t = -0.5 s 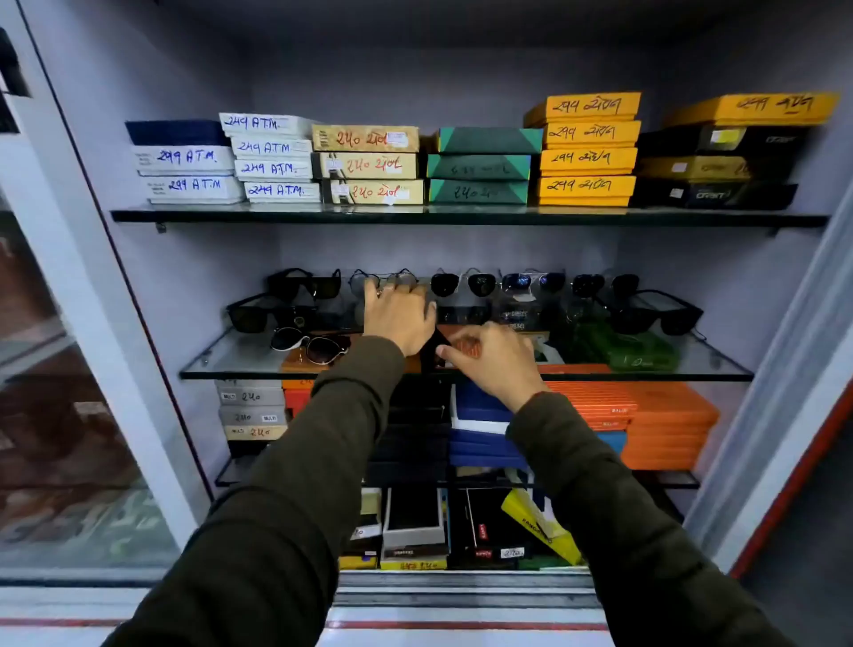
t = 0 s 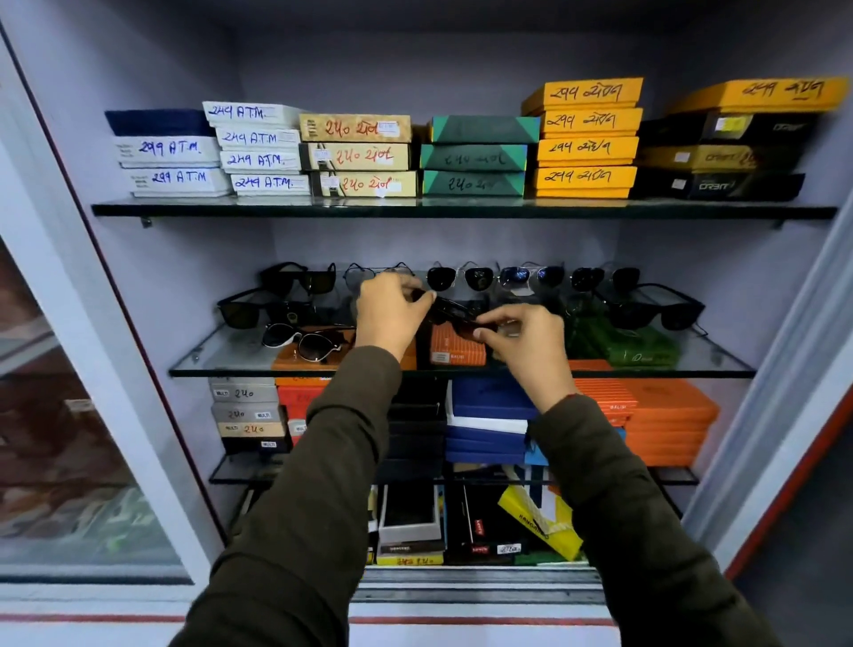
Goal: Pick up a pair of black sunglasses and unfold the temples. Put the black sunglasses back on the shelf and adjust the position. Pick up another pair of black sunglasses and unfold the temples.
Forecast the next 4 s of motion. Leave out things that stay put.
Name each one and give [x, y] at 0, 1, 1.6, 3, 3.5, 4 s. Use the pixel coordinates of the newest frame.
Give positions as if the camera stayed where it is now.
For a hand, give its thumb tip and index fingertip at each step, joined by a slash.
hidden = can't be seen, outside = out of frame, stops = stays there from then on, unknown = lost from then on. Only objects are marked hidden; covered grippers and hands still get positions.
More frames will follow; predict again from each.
black sunglasses: [453, 315] [526, 306] [544, 315] [519, 314] stops
black sunglasses: [333, 337] [333, 337] [333, 337] [354, 332] [358, 327] [390, 298]
left hand: [431, 289]/[420, 284] [488, 293]/[484, 298] [510, 314]/[506, 309] [336, 328]/[319, 324] [335, 324]/[330, 318] [360, 293]/[352, 279]
right hand: [477, 333]/[476, 321] [578, 300]/[577, 301] [595, 312]/[592, 306] [383, 331]/[377, 326] [389, 326]/[386, 320] [431, 285]/[432, 279]

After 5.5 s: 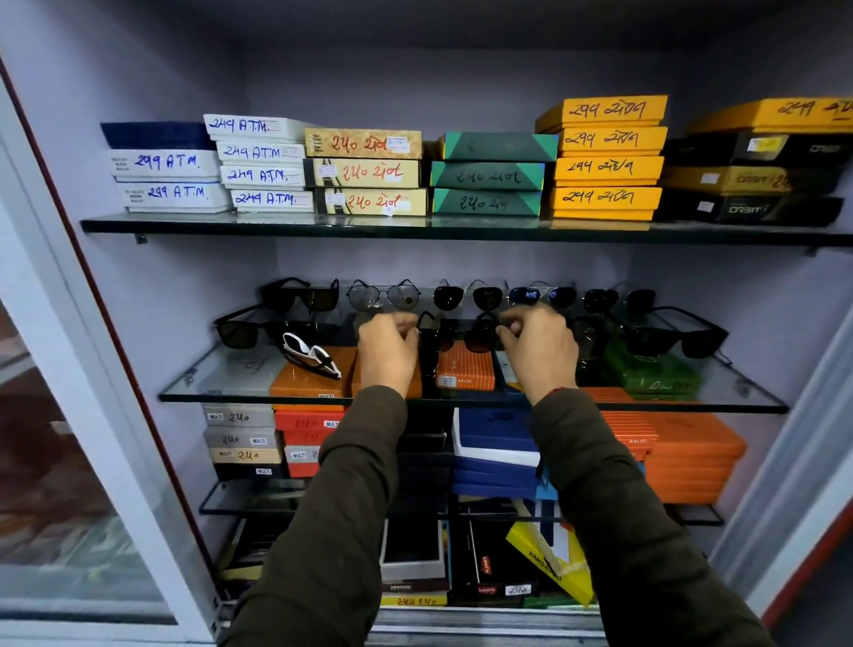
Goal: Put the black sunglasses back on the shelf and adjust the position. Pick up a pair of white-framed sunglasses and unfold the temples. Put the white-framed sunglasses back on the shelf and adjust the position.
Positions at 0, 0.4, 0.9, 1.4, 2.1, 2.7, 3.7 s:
black sunglasses: [460, 336] [420, 339] stops
white-framed sunglasses: [309, 356] [309, 356] [291, 353] [310, 339] [345, 347] [338, 352] [359, 339]
left hand: [410, 331]/[412, 318] [307, 306]/[306, 297] [272, 322]/[273, 342] [290, 329]/[288, 333] [317, 338]/[320, 316] [302, 327]/[303, 336] [326, 332]/[325, 326]
right hand: [503, 326]/[505, 315] [406, 337]/[412, 340] [321, 363]/[331, 360] [367, 348]/[359, 329] [394, 339]/[400, 328] [407, 323]/[414, 305] [413, 332]/[411, 331]

